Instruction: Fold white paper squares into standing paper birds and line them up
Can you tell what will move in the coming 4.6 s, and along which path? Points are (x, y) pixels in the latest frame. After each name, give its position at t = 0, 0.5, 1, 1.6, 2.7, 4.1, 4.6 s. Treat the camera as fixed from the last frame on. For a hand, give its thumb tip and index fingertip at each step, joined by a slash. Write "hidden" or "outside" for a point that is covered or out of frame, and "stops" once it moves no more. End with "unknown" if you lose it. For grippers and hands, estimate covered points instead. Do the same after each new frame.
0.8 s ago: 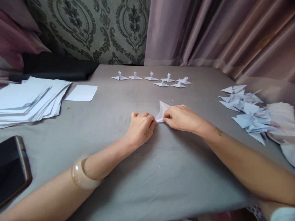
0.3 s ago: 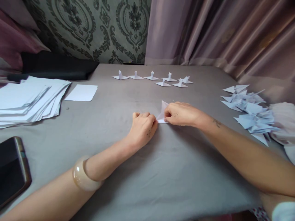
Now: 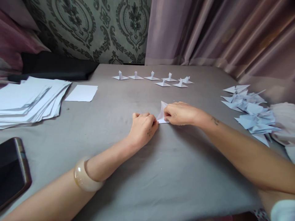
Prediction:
left hand: (157, 122)/(154, 126) (155, 123)/(154, 126) (156, 122)/(155, 126) (159, 129)/(159, 131) (160, 131)/(165, 124) (162, 129)/(164, 128) (155, 123)/(157, 125)
right hand: (169, 118)/(170, 122) (170, 119)/(168, 119) (171, 120)/(168, 119) (169, 121)/(166, 118) (175, 119)/(167, 118) (171, 130)/(168, 125) (171, 130)/(167, 125)

